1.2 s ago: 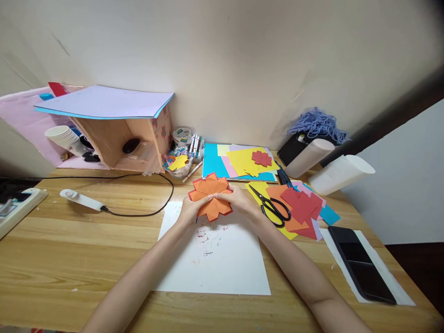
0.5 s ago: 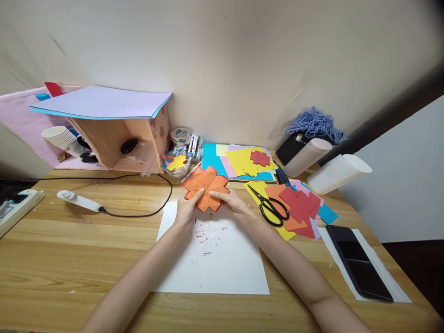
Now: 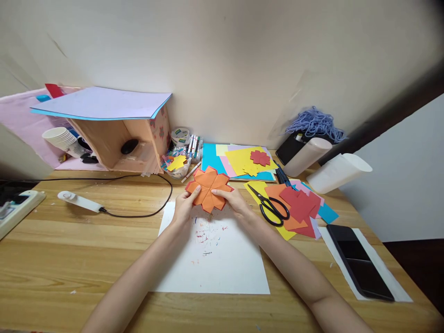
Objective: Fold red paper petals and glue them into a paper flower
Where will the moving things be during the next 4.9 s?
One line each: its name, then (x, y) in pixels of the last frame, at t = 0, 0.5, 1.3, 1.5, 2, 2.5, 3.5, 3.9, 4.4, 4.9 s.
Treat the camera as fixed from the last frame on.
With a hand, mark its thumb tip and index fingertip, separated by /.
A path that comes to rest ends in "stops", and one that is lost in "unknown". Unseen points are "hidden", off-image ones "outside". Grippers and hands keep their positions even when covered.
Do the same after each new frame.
orange and red paper flower: (209, 190) (205, 189) (208, 191) (206, 188) (208, 190) (204, 187) (207, 192) (207, 191) (193, 205) (71, 264)
left hand: (200, 188)/(202, 187) (203, 191)/(201, 185) (207, 192)/(204, 187) (204, 190)/(201, 184) (206, 192)/(203, 186) (202, 188)/(199, 183) (207, 192)/(203, 186) (207, 194)/(203, 186) (184, 203)/(188, 202) (51, 273)/(66, 268)
right hand: (214, 192)/(213, 187) (219, 184)/(224, 173) (237, 172)/(234, 173) (236, 175)/(233, 174) (228, 185)/(227, 189) (240, 182)/(238, 181) (220, 190)/(215, 186) (219, 193)/(214, 187) (207, 198)/(203, 200) (128, 214)/(130, 211)

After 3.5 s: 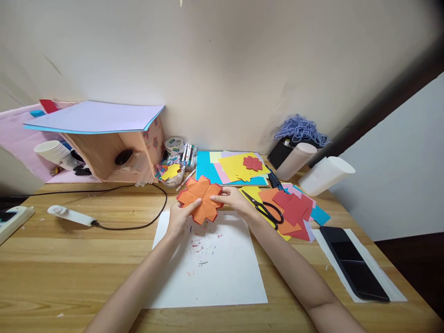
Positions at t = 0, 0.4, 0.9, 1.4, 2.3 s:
orange and red paper flower: (201, 200) (201, 199) (187, 213) (60, 283) (57, 262)
white hot glue gun: (71, 216) (71, 216) (71, 216) (71, 216) (87, 243)
left hand: (200, 200)/(197, 194) (200, 202)/(197, 194) (178, 212)/(182, 211) (38, 294)/(54, 288) (34, 271)/(52, 265)
right hand: (213, 198)/(209, 194) (212, 200)/(208, 195) (201, 206)/(197, 208) (122, 226)/(123, 223) (93, 256)/(102, 257)

